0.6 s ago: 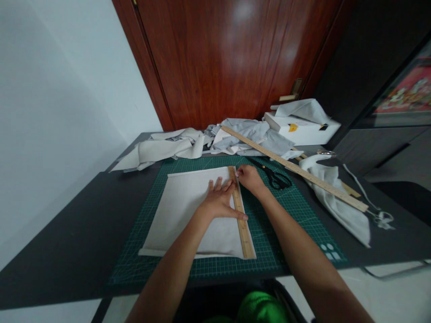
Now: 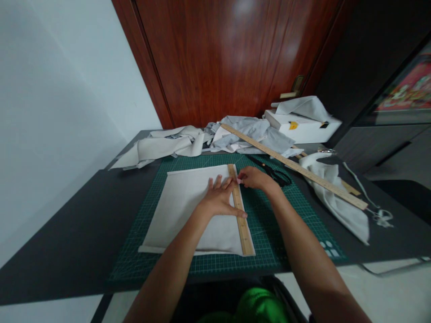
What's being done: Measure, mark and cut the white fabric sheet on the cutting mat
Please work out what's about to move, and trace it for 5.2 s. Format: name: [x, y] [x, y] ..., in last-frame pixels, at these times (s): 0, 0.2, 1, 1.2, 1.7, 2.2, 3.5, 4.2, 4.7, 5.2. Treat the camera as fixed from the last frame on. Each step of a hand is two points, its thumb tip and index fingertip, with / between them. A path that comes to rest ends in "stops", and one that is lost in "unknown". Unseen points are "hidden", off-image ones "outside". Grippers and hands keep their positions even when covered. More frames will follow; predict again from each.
white fabric sheet: [195, 209] [195, 209] [195, 209] [195, 209] [195, 209] [195, 209] [195, 209] [186, 209] [176, 210] [182, 218]
short wooden ruler: [239, 206] [239, 206] [239, 206] [239, 206] [237, 206] [229, 201] [207, 189] stops
pink tailor's chalk: [239, 180] [240, 181] [241, 189] [243, 195] [252, 177] stops
black scissors: [271, 172] [271, 172] [271, 172] [271, 172] [271, 172] [263, 166] [262, 171] [246, 168] outside outside
right hand: [235, 181]/[236, 178] [235, 183]/[236, 180] [243, 193]/[240, 192] [245, 202]/[243, 201] [248, 179]/[251, 176] [264, 172]/[268, 167] [258, 163]/[259, 161] [246, 141]/[245, 155] [282, 297]/[253, 238] outside

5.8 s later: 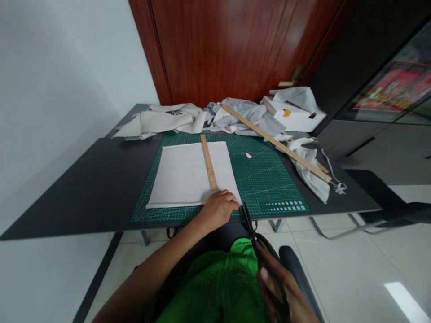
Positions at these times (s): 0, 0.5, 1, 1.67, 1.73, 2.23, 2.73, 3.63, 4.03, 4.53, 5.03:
black scissors: [258, 253] [257, 253] [255, 250] [255, 250] [256, 250] [254, 244] [251, 236] [250, 233] stops
right hand: [261, 267]/[254, 248] [256, 267]/[251, 246] [254, 268]/[250, 248] [254, 269]/[249, 247] [254, 268]/[249, 248] [262, 259]/[254, 246] [250, 247]/[249, 232] [249, 242]/[247, 228] stops

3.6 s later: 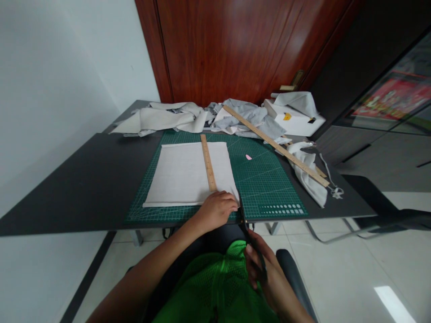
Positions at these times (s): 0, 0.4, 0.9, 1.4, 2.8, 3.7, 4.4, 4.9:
black scissors: [249, 236] [248, 236] [247, 235] [246, 234] [249, 235] [245, 223] stops
right hand: [247, 245]/[245, 231] [247, 245]/[245, 231] [246, 246]/[244, 231] [247, 246]/[245, 232] [251, 245]/[247, 234] [245, 230]/[246, 226] stops

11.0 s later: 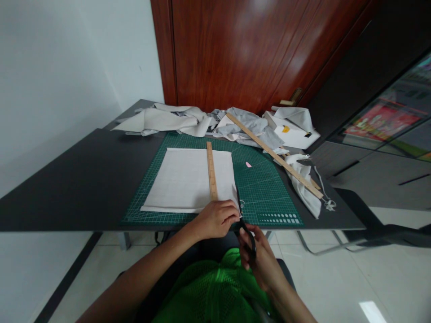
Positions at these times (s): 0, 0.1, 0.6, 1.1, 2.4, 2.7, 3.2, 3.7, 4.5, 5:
black scissors: [243, 224] [243, 225] [243, 225] [244, 225] [243, 225] [243, 226] [246, 230] [253, 223] [257, 246] [252, 240]
left hand: [238, 216]/[239, 222] [239, 216]/[239, 222] [238, 216]/[238, 221] [239, 215]/[239, 221] [239, 216]/[238, 222] [239, 217]/[238, 222] [239, 221]/[239, 228] [240, 220]/[240, 225] [238, 234]/[236, 210] [236, 215]/[236, 217]
right hand: [242, 228]/[243, 228] [242, 229]/[243, 228] [242, 231]/[242, 230] [242, 231]/[243, 230] [241, 232]/[243, 230] [241, 233]/[243, 230] [250, 238]/[250, 239] [257, 228]/[258, 230] [265, 260]/[258, 249] [257, 252]/[250, 243]

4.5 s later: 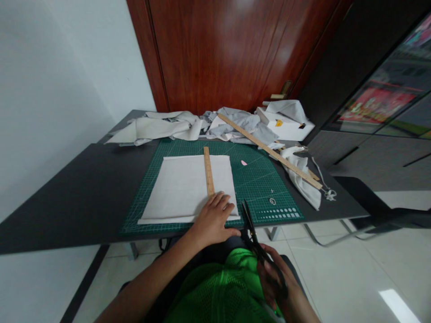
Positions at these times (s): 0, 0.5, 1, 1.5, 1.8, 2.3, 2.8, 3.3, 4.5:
black scissors: [257, 245] [252, 239] [247, 234] [245, 229] stops
left hand: [238, 235]/[235, 210] [234, 216]/[235, 218] [234, 214]/[233, 221] [235, 216]/[235, 220] [235, 215]/[234, 221] [235, 215]/[233, 221] stops
right hand: [265, 259]/[259, 248] [256, 252]/[251, 243] [250, 245]/[247, 238] [245, 238]/[245, 231] stops

